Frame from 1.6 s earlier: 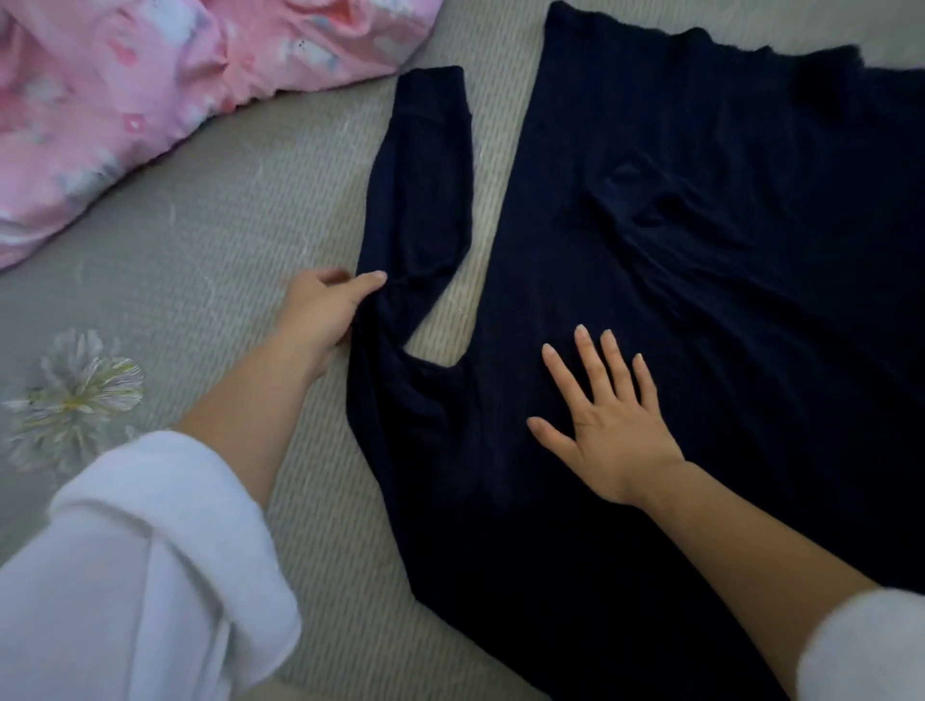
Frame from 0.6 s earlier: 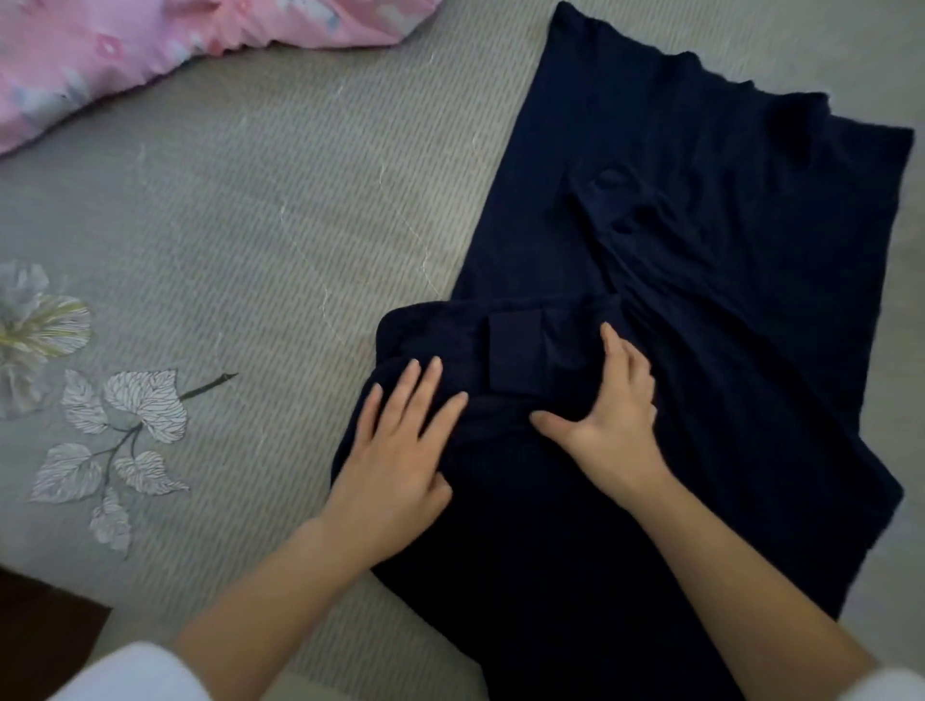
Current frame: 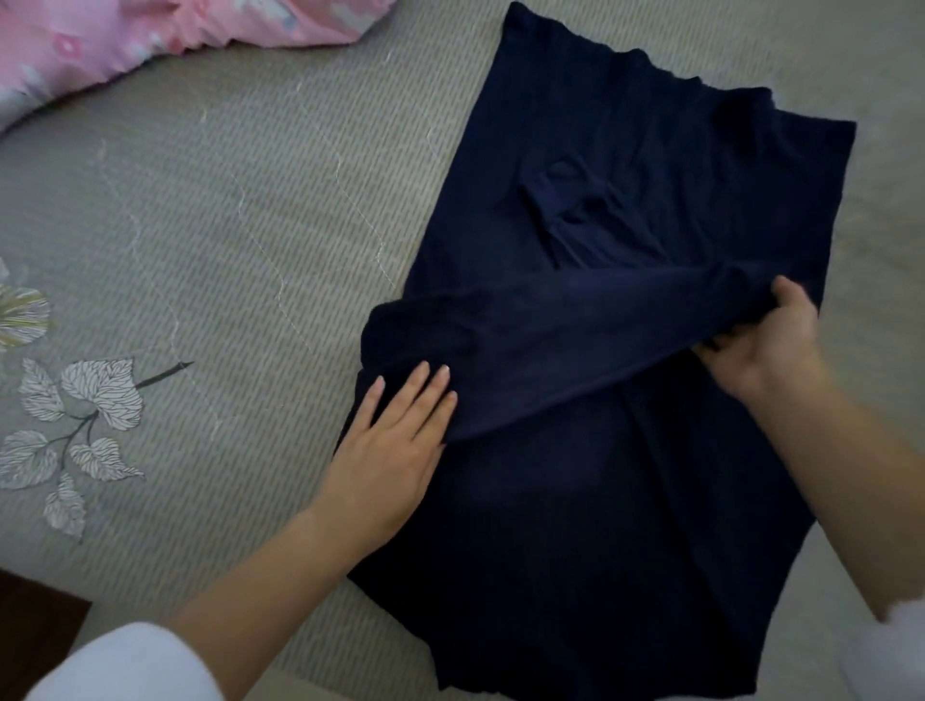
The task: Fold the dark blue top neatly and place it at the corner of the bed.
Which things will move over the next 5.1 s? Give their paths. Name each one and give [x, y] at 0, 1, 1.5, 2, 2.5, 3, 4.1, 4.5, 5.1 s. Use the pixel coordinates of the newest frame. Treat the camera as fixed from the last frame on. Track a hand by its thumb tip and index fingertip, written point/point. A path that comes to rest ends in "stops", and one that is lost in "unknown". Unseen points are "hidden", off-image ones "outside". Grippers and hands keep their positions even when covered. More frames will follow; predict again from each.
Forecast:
dark blue long-sleeved top: [607, 361] [611, 387] [604, 375] [615, 458] [604, 480] [602, 375] [624, 366] [607, 364] [587, 363]
left hand: [439, 440]/[446, 397] [476, 515]/[468, 428] [393, 589]/[442, 532] [501, 649]/[426, 653] [418, 542]/[475, 552] [493, 206]/[495, 176] [583, 171]/[578, 164] [576, 303]/[574, 255] [746, 530]/[731, 454]
right hand: [763, 273]/[727, 277] [627, 517]/[647, 444] [639, 678]/[633, 594] outside [778, 596]/[728, 584] [769, 286]/[776, 264] [794, 279]/[778, 282] [710, 362]/[732, 312] [806, 371]/[824, 357]

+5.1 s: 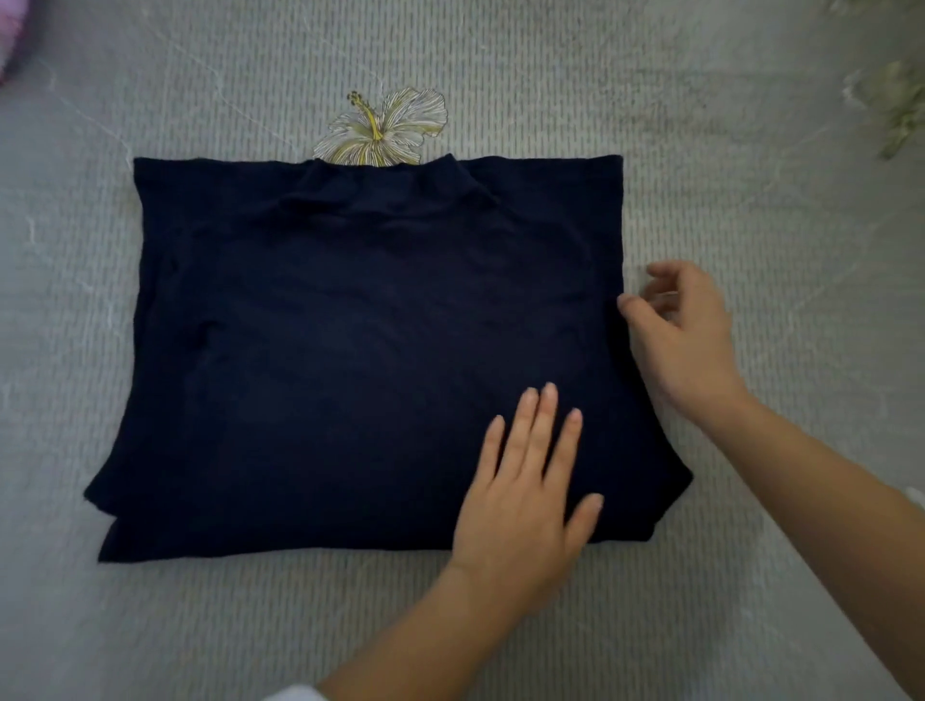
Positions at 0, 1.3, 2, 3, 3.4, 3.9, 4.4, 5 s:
dark blue long-sleeved top: [383, 361] [216, 383] [211, 481] [239, 472] [207, 572] outside hidden hidden
left hand: [594, 492]/[566, 410] [127, 539]/[151, 509] [27, 576]/[41, 587] [117, 539]/[4, 504] [27, 647]/[33, 621] outside unknown
right hand: [620, 291]/[642, 265] [141, 315]/[159, 247] [347, 541]/[369, 573] [349, 381]/[425, 335] [362, 465]/[357, 461] outside unknown

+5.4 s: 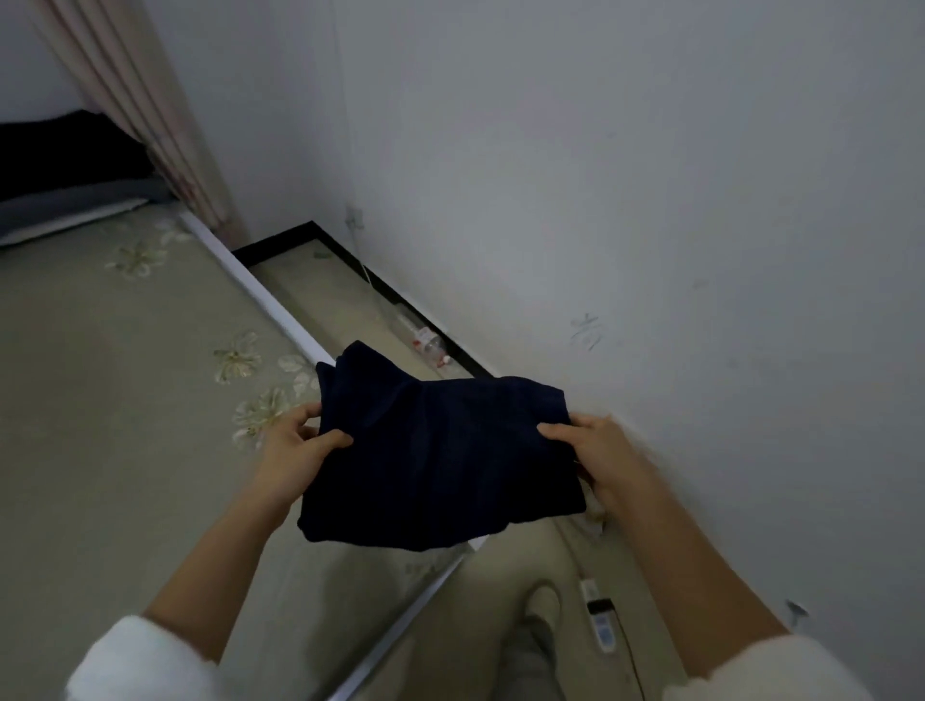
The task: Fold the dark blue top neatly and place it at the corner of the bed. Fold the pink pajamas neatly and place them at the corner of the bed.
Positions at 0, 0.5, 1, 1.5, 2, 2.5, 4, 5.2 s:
dark blue long-sleeved top: [441, 458] [528, 290] [426, 202] [284, 120] [158, 60] outside [46, 58] hidden
left hand: [350, 435]/[344, 408] [453, 318]/[428, 309] [365, 236]/[343, 236] [229, 157]/[210, 160] [106, 109]/[89, 118] outside [93, 152]/[70, 165] [493, 564]/[484, 621]
right hand: [538, 430]/[536, 417] [564, 278]/[556, 272] [448, 198]/[442, 198] [309, 132]/[306, 136] [189, 84]/[185, 88] [47, 63]/[55, 70] [117, 140]/[97, 142] [423, 542]/[382, 581]

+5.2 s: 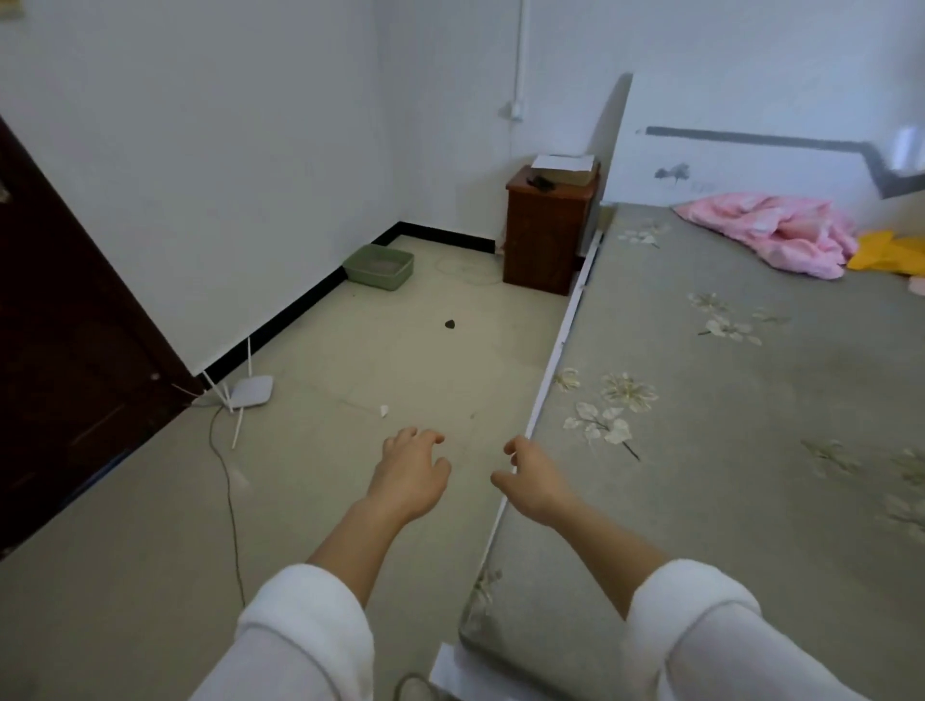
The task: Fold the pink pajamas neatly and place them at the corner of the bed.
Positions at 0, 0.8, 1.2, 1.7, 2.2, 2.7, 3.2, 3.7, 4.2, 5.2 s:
pink hooded pajama top: [781, 230] [781, 230] [781, 230] [781, 230] [781, 230] [781, 230] [781, 230] [741, 231] [733, 207] [677, 254]
left hand: [440, 454]/[437, 432] [431, 267]/[437, 262] [484, 228]/[493, 226] [599, 190]/[607, 190] [663, 183]/[670, 184] [693, 218]/[700, 221] [703, 242]/[712, 240] [703, 243]/[712, 242] [689, 231]/[716, 213] [676, 231]/[684, 238]
right hand: [492, 470]/[507, 448] [464, 292]/[483, 291] [509, 252]/[526, 255] [616, 208]/[633, 212] [682, 192]/[695, 198] [712, 221]/[724, 228] [765, 256]/[791, 241] [729, 249]/[732, 257] [730, 215]/[723, 214] [670, 257]/[668, 268]

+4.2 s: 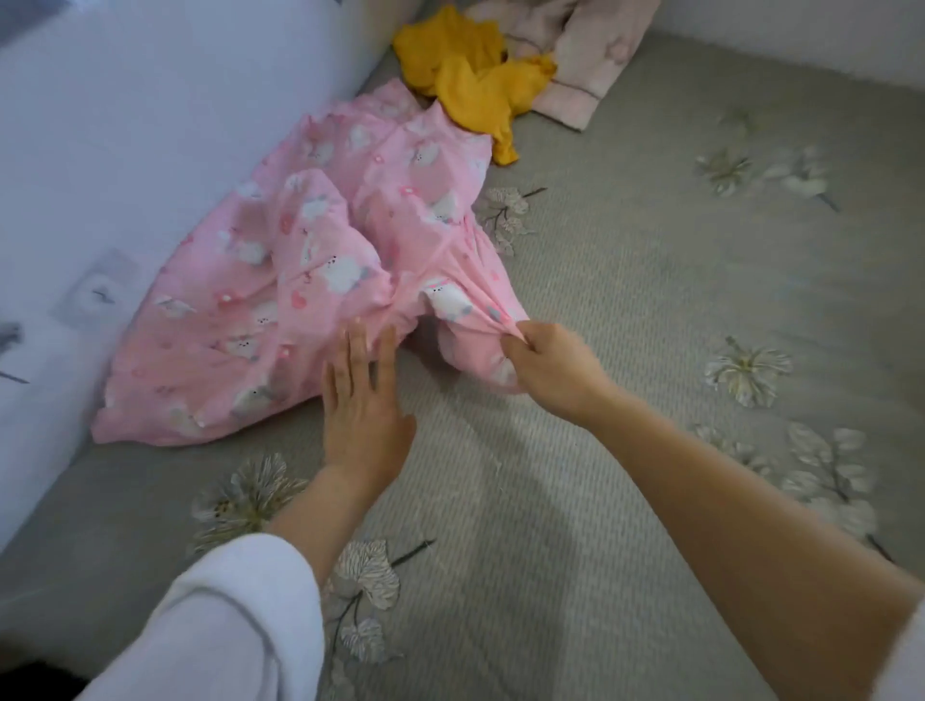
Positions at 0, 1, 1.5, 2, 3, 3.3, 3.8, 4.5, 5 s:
pink hooded pajama top: [332, 267] [461, 482] [622, 477] outside [798, 518] [725, 510] [687, 477] [710, 466] [731, 499]
left hand: [404, 430]/[380, 334] [528, 539]/[547, 505] [718, 405]/[718, 377] outside [730, 450]/[717, 454] [582, 578]/[549, 564] [743, 514]/[748, 529] [755, 451]/[728, 449] [809, 641]/[714, 547]
right hand: [509, 332]/[526, 361] [610, 569]/[619, 570] [924, 512]/[911, 489] unknown

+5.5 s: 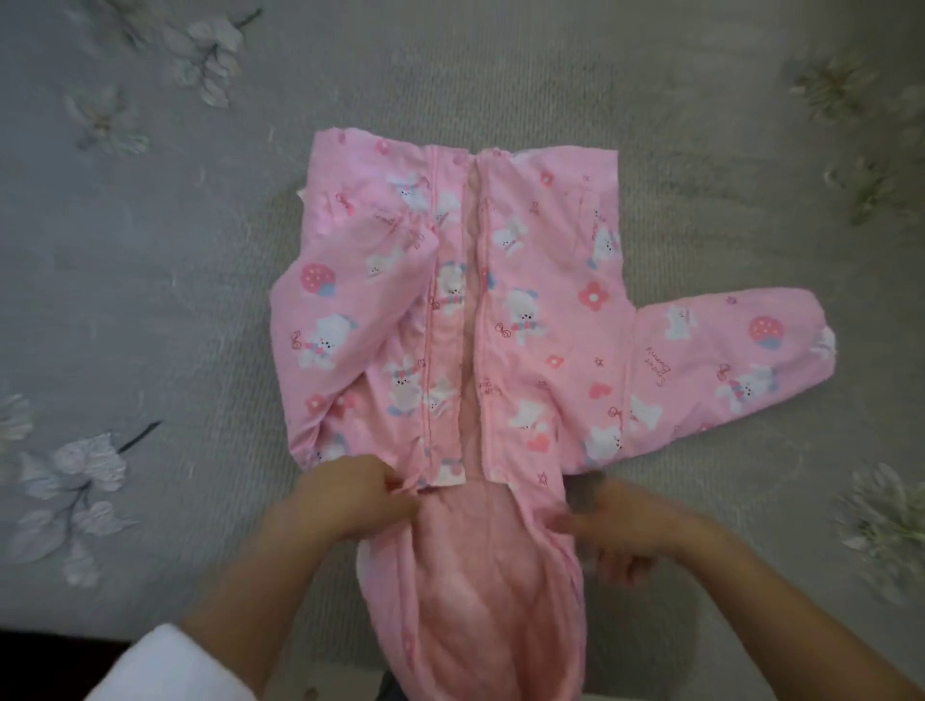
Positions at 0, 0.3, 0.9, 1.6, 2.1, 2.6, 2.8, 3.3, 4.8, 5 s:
pink hooded pajama top: [462, 354] [463, 335] [455, 332] [457, 348] [452, 321] [453, 302] [452, 292] [457, 293] [448, 302] [445, 297]
left hand: [418, 496]/[401, 497] [454, 349]/[430, 317] [425, 363]/[446, 344] [388, 448]/[417, 389] [357, 327]/[375, 326] [421, 276]/[421, 284] [486, 321]/[477, 271] [491, 345]/[475, 288] [399, 292]/[376, 260] [353, 226]/[363, 242]
right hand: [531, 514]/[574, 541] [492, 314]/[501, 304] [503, 325]/[494, 308] [544, 619]/[484, 550] [549, 324]/[563, 314] [518, 249]/[525, 295] [493, 241]/[523, 273] [720, 369]/[741, 387] [472, 290]/[481, 244] [500, 269]/[503, 233]

